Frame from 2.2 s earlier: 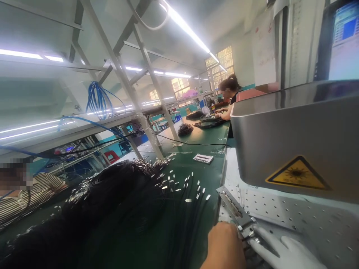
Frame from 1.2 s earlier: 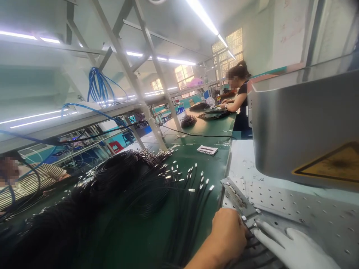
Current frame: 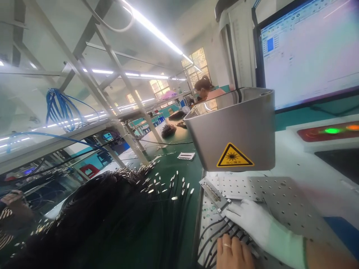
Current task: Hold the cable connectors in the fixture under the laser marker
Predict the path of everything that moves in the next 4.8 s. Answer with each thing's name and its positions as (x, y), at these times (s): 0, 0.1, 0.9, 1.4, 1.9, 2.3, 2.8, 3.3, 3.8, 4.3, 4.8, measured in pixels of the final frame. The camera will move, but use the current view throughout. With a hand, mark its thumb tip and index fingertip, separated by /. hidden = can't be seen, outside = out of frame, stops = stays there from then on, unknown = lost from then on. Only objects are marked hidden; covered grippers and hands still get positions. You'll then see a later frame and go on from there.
bunch of black cables with metal connectors: (224, 230) (224, 230) (224, 230) (225, 233) (224, 227) (224, 227) (231, 223) (234, 232) (236, 231) (235, 228) (237, 231)
right hand: (239, 216)/(224, 214) (240, 216)/(226, 214) (241, 214)/(226, 214) (245, 220)/(226, 214) (244, 205)/(230, 201) (231, 204)/(235, 205) (230, 203)/(234, 206) (230, 205)/(235, 207) stops

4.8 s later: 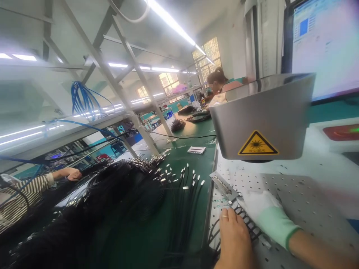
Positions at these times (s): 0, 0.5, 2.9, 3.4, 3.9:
left hand: (238, 234)/(235, 220) (245, 239)/(241, 229) (228, 221)/(229, 212) (227, 218)/(229, 213) (228, 217)/(227, 210)
right hand: (241, 198)/(246, 201) (239, 199)/(246, 199) (245, 197)/(246, 204) (249, 198)/(245, 203) (245, 196)/(245, 202)

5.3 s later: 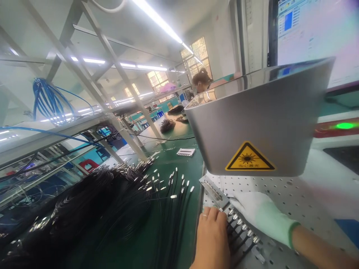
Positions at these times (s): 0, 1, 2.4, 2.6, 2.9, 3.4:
left hand: (221, 227)/(227, 225) (225, 236)/(224, 223) (224, 239)/(225, 229) (226, 242)/(227, 228) (225, 231)/(225, 226) (229, 244)/(229, 229)
right hand: (234, 198)/(238, 205) (232, 208)/(239, 209) (231, 205)/(236, 202) unknown

